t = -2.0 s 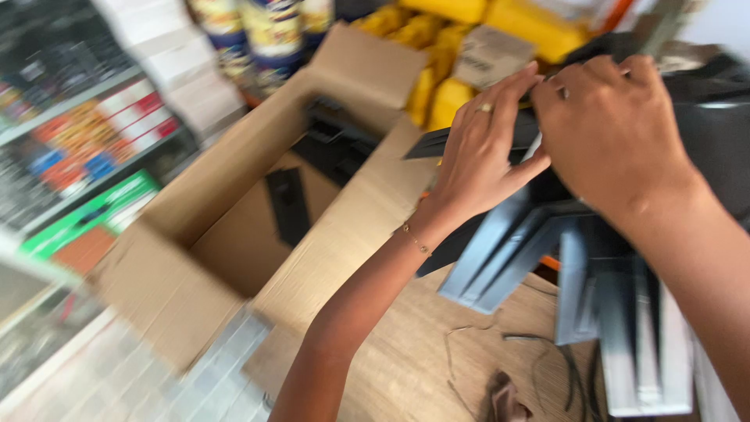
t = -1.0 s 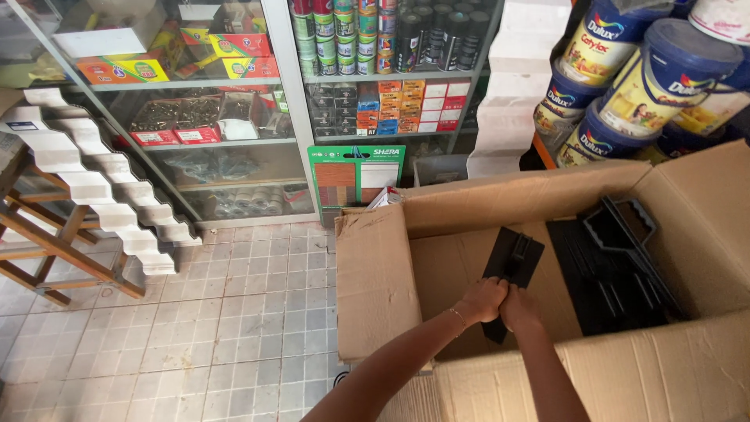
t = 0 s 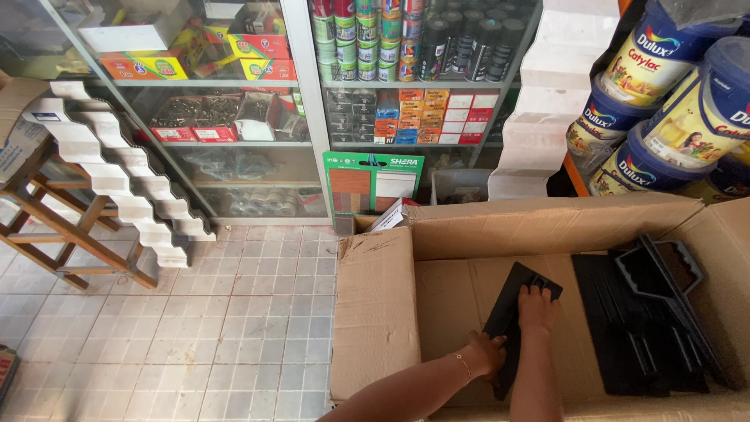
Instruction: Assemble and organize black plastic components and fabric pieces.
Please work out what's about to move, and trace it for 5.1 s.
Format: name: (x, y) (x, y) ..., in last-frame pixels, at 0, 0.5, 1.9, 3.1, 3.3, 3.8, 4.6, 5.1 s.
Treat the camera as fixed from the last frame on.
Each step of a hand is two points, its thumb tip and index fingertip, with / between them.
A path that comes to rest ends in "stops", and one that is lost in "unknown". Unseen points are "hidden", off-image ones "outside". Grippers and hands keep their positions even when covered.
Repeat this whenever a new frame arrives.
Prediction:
black plastic trowel: (518, 326) (508, 324) (539, 316) (533, 327) (522, 326) (507, 325) (511, 329) (521, 325)
left hand: (499, 390)/(505, 349) (498, 390)/(501, 354) (514, 391)/(506, 350) (500, 376)/(515, 331) (512, 374)/(511, 333) (512, 380)/(501, 330) (528, 347)/(509, 323) (538, 340)/(531, 319)
right hand: (529, 311)/(525, 289) (524, 302)/(519, 295) (547, 327)/(581, 339) (528, 320)/(548, 340) (517, 322)/(550, 320) (506, 328)/(522, 323) (532, 314)/(532, 334) (547, 334)/(536, 334)

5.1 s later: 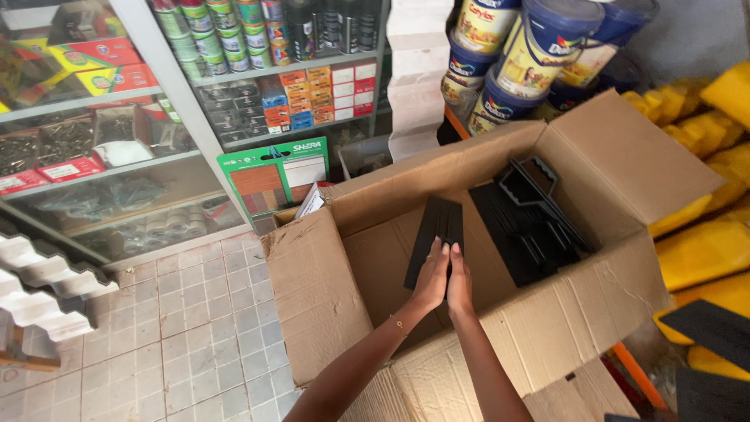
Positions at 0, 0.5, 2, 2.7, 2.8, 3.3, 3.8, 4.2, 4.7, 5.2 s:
black plastic trowel: (436, 246) (452, 273) outside outside outside outside outside stops
left hand: (450, 254)/(442, 240) (445, 327)/(439, 285) outside outside outside outside outside outside outside outside
right hand: (457, 247)/(448, 251) (464, 316)/(468, 288) outside outside outside outside outside outside outside outside

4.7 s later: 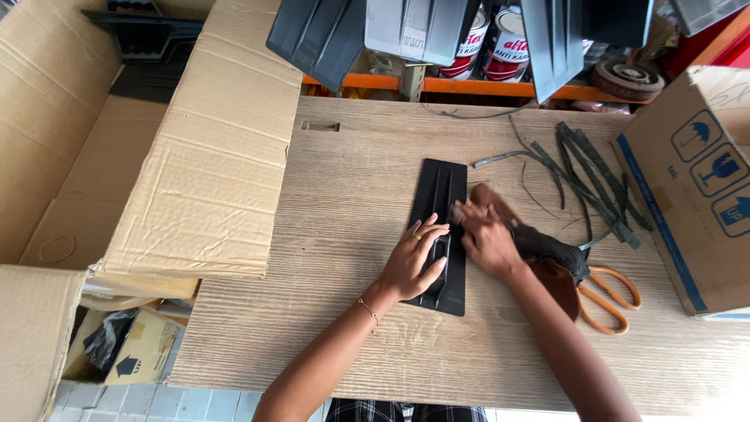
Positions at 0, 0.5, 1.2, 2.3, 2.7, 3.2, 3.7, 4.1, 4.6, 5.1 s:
brown and black cloth: (527, 251) (517, 227) (551, 307) (543, 323) (541, 322) (536, 286) (518, 249) (507, 231) (519, 272) (499, 240)
left hand: (445, 261)/(446, 230) (441, 260)/(446, 231) (437, 253)/(443, 228) (438, 254)/(442, 224) (440, 254)/(442, 223) (455, 273)/(441, 222) (456, 277)/(444, 229) (459, 281)/(447, 232) (463, 289)/(448, 236) (463, 292)/(450, 238)
right hand: (470, 237)/(457, 215) (465, 190)/(458, 167) (462, 330)/(450, 295) (435, 348)/(443, 296) (425, 349)/(441, 296) (455, 262)/(455, 229) (456, 206)/(454, 178) (469, 184)/(455, 167) (457, 243)/(436, 221) (446, 193)/(422, 180)

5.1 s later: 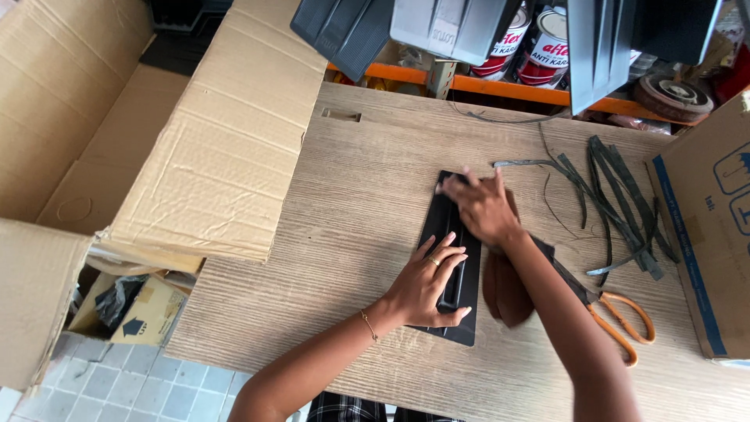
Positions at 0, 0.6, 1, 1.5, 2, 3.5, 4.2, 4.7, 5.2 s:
brown and black cloth: (513, 260) (520, 288) (514, 283) (513, 286) (498, 246) (507, 262) (514, 269) (514, 276) (504, 266)
right hand: (463, 205)/(439, 188) (448, 244)/(435, 220) (441, 251)/(436, 208) (455, 236)/(439, 217) (456, 194)/(445, 173) (475, 209)/(464, 179) (474, 216)/(454, 188) (467, 223)/(451, 206) (456, 213)/(448, 188)

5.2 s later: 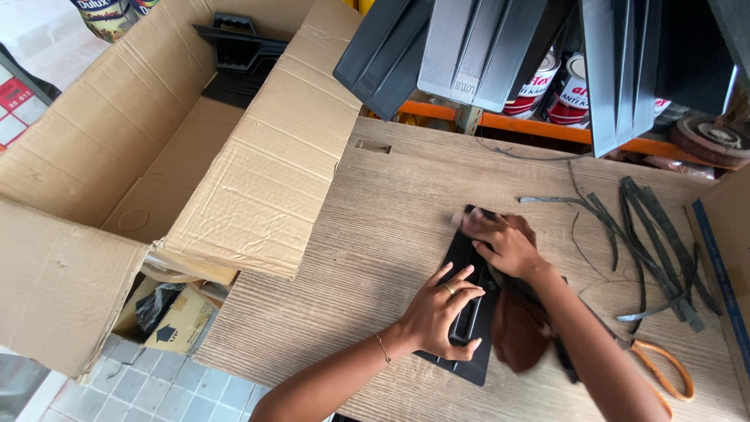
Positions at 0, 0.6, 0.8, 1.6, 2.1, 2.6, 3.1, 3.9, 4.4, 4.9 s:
brown and black cloth: (523, 299) (523, 310) (531, 317) (539, 329) (531, 321) (517, 305) (544, 355) (530, 322) (531, 323) (532, 330)
left hand: (477, 343)/(478, 292) (476, 346)/(477, 295) (478, 344)/(478, 294) (475, 346)/(476, 296) (477, 345)/(478, 294) (474, 345)/(477, 293) (472, 339)/(469, 283) stops
right hand: (474, 242)/(468, 216) (460, 252)/(467, 218) (459, 258)/(464, 236) (471, 267)/(466, 244) (471, 258)/(466, 234) (476, 246)/(470, 227) (477, 287)/(474, 255) (474, 256)/(445, 246) (477, 256)/(452, 237) (453, 259)/(447, 254)

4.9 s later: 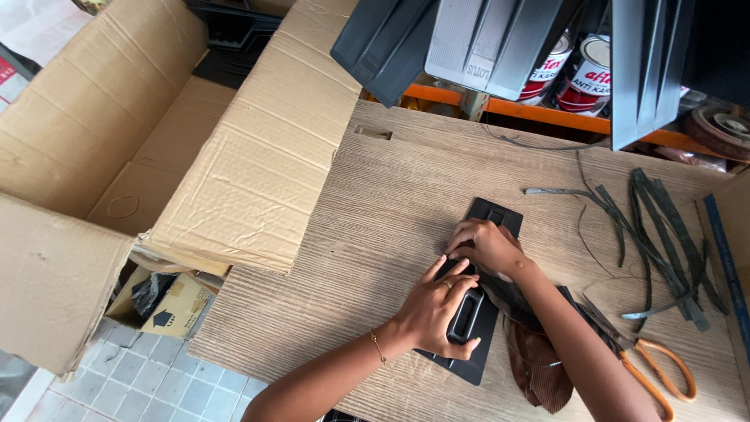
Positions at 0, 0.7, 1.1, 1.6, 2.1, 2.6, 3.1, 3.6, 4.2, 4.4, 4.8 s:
brown and black cloth: (534, 328) (521, 315) (518, 295) (534, 307) (527, 293) (526, 289) (548, 352) (524, 298) (528, 324) (525, 302) (533, 317)
right hand: (455, 254)/(449, 249) (465, 228)/(464, 223) (476, 213)/(476, 206) (472, 236)/(467, 229) (473, 228)/(478, 203) (470, 226)/(481, 199) (486, 275)/(486, 246) (498, 227)/(497, 202) (503, 247)/(503, 216) (510, 230)/(508, 206) (512, 242)/(506, 213)

